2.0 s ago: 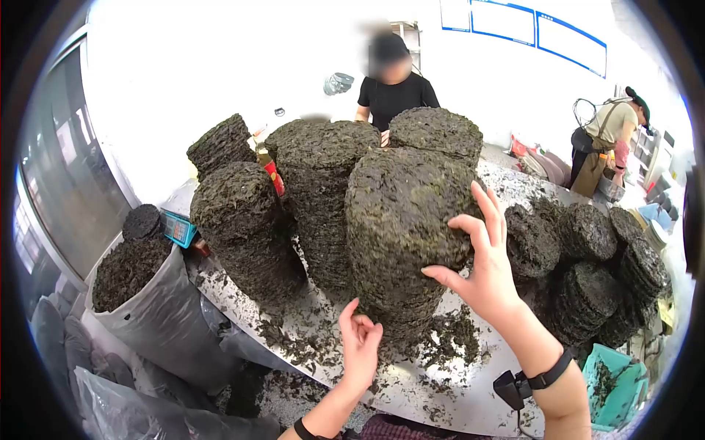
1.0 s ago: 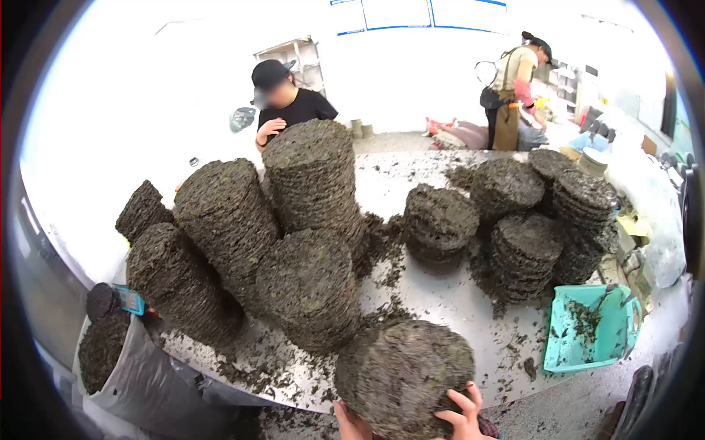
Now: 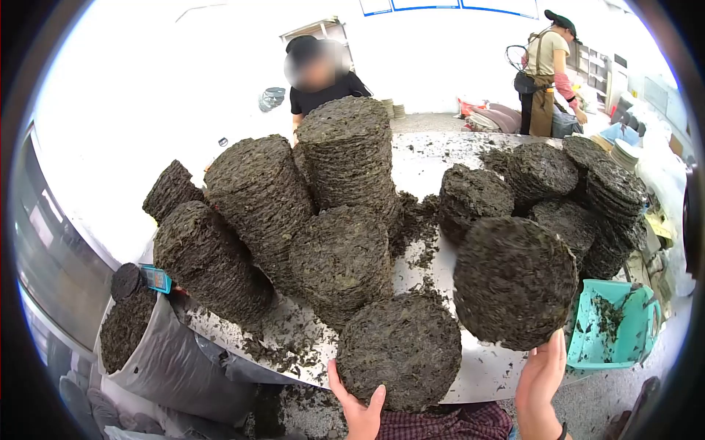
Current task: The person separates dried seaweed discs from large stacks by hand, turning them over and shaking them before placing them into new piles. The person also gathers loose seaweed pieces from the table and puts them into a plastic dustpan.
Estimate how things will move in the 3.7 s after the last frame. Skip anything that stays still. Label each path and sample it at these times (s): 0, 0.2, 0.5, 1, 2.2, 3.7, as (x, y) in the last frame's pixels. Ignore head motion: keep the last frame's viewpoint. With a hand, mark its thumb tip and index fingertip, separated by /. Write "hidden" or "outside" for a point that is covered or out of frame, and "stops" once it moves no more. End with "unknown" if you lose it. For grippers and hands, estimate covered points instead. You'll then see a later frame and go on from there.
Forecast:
stack of dried seaweed discs: (399, 352) (400, 352) (405, 351) (399, 352) (412, 345) (400, 345)
dried seaweed disc: (514, 283) (511, 319) (523, 316) hidden hidden hidden
dried seaweed disc: hidden hidden (412, 344) (516, 286) (523, 315) hidden
left hand: (383, 386)/(336, 363) (387, 385)/(337, 361) (390, 384)/(343, 359) (385, 383)/(335, 363) (369, 387)/(368, 368) (371, 398)/(352, 382)
right hand: (558, 334)/(552, 322) (553, 340)/(549, 336) (440, 410)/(438, 385) (554, 332)/(548, 327) (445, 400)/(447, 368) (531, 304)/(534, 303)

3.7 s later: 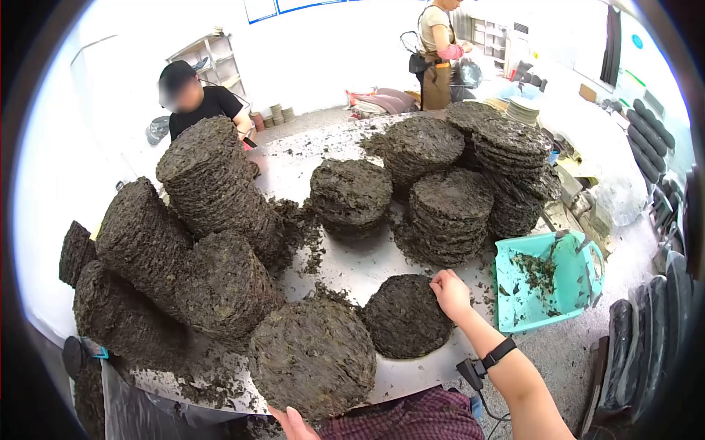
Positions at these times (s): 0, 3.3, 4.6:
left hand: (301, 415)/(279, 404) (286, 439)/(229, 417) (303, 397)/(256, 377)
right hand: (437, 284)/(441, 281) (366, 413)/(361, 392) (472, 324)/(474, 310)

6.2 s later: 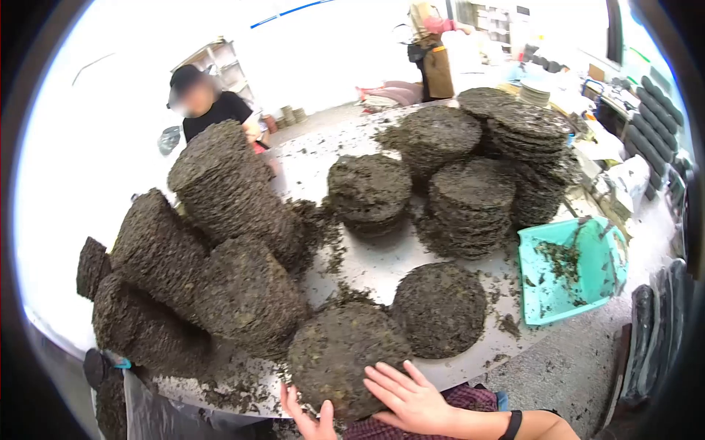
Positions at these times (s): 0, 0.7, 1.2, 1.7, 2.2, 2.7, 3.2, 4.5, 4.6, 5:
dried seaweed disc: (349, 357) (450, 297) (450, 307) hidden hidden hidden hidden hidden hidden hidden
dried seaweed disc: hidden hidden (350, 361) (449, 305) (449, 305) (449, 305) (449, 305) hidden hidden hidden
dried seaweed disc: hidden hidden hidden hidden hidden hidden hidden (351, 368) (383, 340) (451, 303)
left hand: (331, 401)/(295, 384) (321, 404)/(301, 389) (317, 417)/(304, 395) (340, 394)/(299, 380) (337, 397)/(296, 383) (338, 397)/(296, 383) (330, 397)/(282, 390) (301, 403)/(300, 384) (335, 398)/(303, 382) (349, 400)/(307, 383)
right hand: (379, 417)/(369, 383) (509, 313)/(505, 307) (382, 418)/(368, 387) (492, 342)/(497, 318) (394, 409)/(385, 390) (434, 326)/(434, 322) (566, 280)/(565, 276) (389, 417)/(371, 381) (436, 379)/(423, 345) (442, 362)/(440, 346)

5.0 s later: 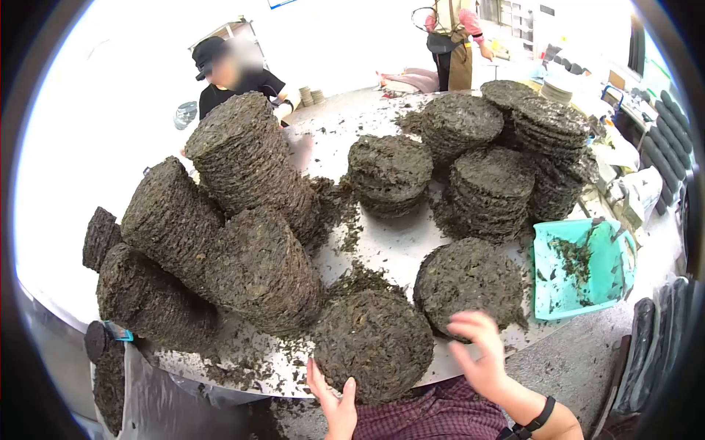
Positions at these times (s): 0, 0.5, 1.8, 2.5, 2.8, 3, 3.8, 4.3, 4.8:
dried seaweed disc: hidden hidden (458, 290) (473, 289) hidden hidden hidden hidden hidden
dried seaweed disc: hidden hidden (372, 340) (371, 341) (458, 280) (473, 286) (473, 286) hidden hidden
dried seaweed disc: hidden hidden hidden hidden (374, 341) (374, 341) (372, 339) (471, 278) (472, 283)
left hand: (357, 381)/(315, 362) (357, 378)/(317, 361) (351, 380)/(308, 359) (346, 380)/(312, 363) (359, 379)/(321, 359) (359, 379)/(320, 360) (332, 381)/(329, 370) (374, 384)/(365, 363) (372, 381)/(358, 360)
right hand: (456, 346)/(456, 329) (364, 335)/(363, 331) (482, 345)/(495, 305) (398, 398)/(386, 366) (508, 321)/(520, 292) (510, 318)/(534, 285) (394, 396)/(383, 363) (496, 310)/(522, 277) (499, 336)/(520, 305)

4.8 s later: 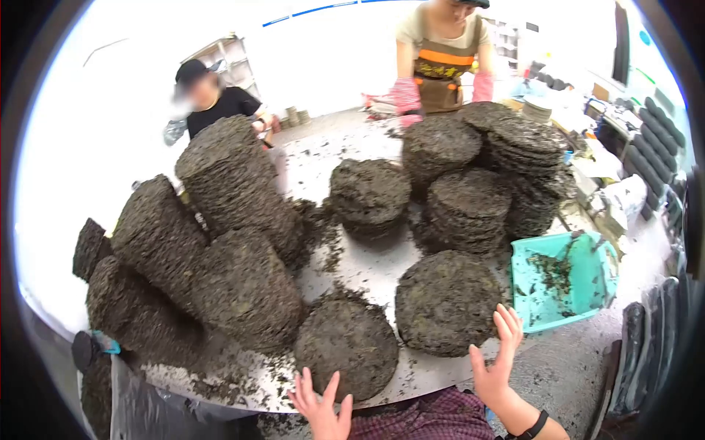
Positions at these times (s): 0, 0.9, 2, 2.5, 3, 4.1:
dried seaweed disc: (346, 348) (344, 348) (459, 292) (453, 302) stops
left hand: (353, 395)/(339, 375) (345, 402)/(310, 385) (340, 400)/(315, 381) (371, 396)/(342, 371) (389, 393)/(365, 367) (478, 338)/(480, 301)
right hand: (475, 350)/(494, 319) (375, 400)/(360, 365) (506, 306)/(503, 290) (512, 330)/(527, 303) (521, 329)/(530, 307) (481, 272)/(481, 264)

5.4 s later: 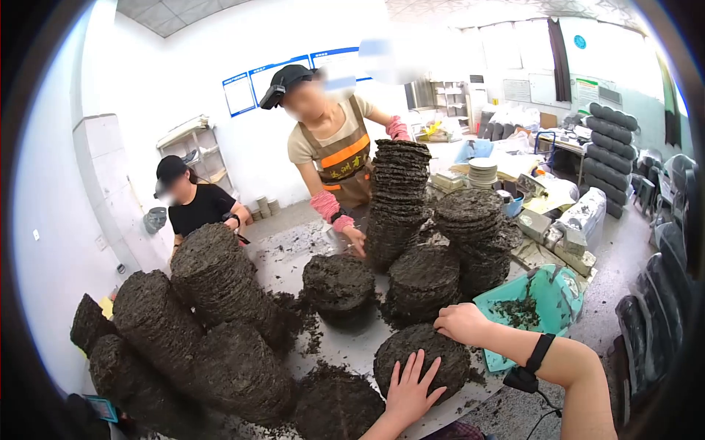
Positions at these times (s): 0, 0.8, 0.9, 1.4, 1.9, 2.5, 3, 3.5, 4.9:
left hand: (448, 388)/(442, 359) (446, 385)/(440, 356) (447, 385)/(441, 356) (446, 386)/(440, 356) (452, 400)/(447, 362) outside outside outside/(295, 427) outside/(305, 435)
right hand: (444, 331)/(442, 328) (442, 332)/(443, 328) (446, 331)/(445, 326) (469, 315)/(471, 311) (512, 316)/(515, 305) (483, 334)/(481, 324) (455, 402)/(435, 366) outside/(368, 434) (527, 327)/(524, 319)

